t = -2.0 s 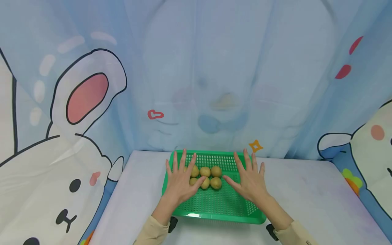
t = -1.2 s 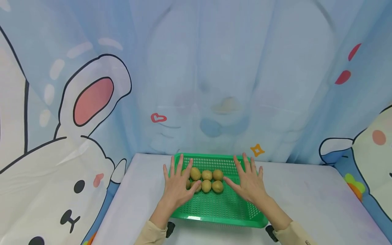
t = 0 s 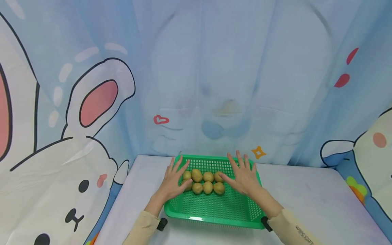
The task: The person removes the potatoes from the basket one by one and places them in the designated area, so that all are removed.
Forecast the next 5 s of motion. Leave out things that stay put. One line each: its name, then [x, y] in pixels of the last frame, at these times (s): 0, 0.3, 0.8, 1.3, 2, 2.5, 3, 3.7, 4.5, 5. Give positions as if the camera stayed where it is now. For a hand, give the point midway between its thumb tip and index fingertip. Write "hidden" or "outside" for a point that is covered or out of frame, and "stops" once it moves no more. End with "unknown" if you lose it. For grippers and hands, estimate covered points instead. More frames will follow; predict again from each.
yellow-brown potato: [218, 177] [218, 177] [218, 177] [218, 177] [218, 177] [218, 177] [218, 177] [219, 177] [230, 170] [244, 165]
left hand: [201, 169] [197, 169] [192, 173] [191, 175] stops

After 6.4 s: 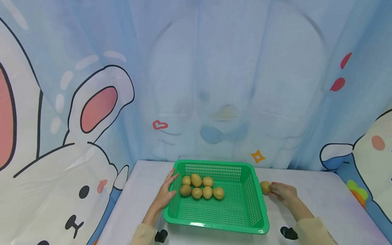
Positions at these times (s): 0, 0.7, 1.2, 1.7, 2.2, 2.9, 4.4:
yellow-brown potato: [219, 193] [219, 193] [219, 193] [219, 193] [219, 193] [219, 192] [222, 181]
right hand: [279, 183] [269, 165] [252, 162] [232, 166] [227, 173] [232, 178] [235, 171]

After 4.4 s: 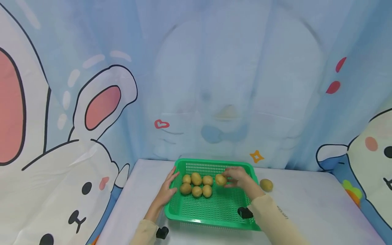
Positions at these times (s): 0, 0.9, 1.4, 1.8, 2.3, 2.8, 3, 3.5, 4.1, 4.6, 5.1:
yellow-brown potato: [221, 180] [246, 167] [270, 173] [281, 185] [281, 197] [279, 197] stops
right hand: [234, 170] [257, 158] [281, 165] [292, 177] [291, 189] [289, 190] [290, 188] [298, 177] [285, 165] [261, 158] [237, 158]

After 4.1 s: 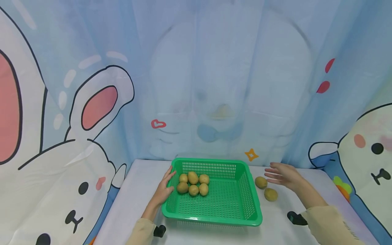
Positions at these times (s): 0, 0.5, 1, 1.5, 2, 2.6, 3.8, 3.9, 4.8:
right hand: [279, 163] [256, 156] [232, 157] [220, 167] [219, 170] [219, 173] [218, 173] [218, 173] [222, 169]

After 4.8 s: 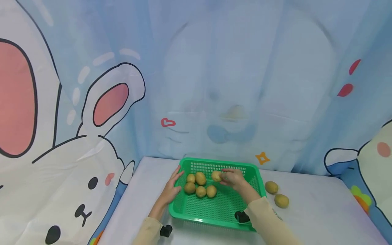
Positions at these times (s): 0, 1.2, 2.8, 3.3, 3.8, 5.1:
yellow-brown potato: [217, 176] [247, 167] hidden hidden [298, 209] [298, 209]
right hand: [231, 171] [259, 162] unknown

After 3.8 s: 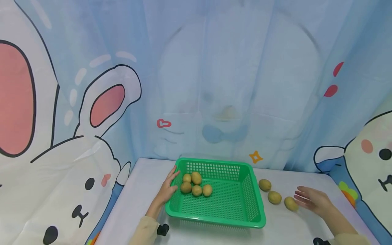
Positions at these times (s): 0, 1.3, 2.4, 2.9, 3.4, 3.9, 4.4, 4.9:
yellow-brown potato: [207, 191] [207, 191] [207, 191] [207, 190] [207, 190] [207, 188] [210, 180] [225, 173]
right hand: [305, 186] [267, 164] [223, 174] [218, 181] [218, 180] [219, 178] [223, 172] [237, 167]

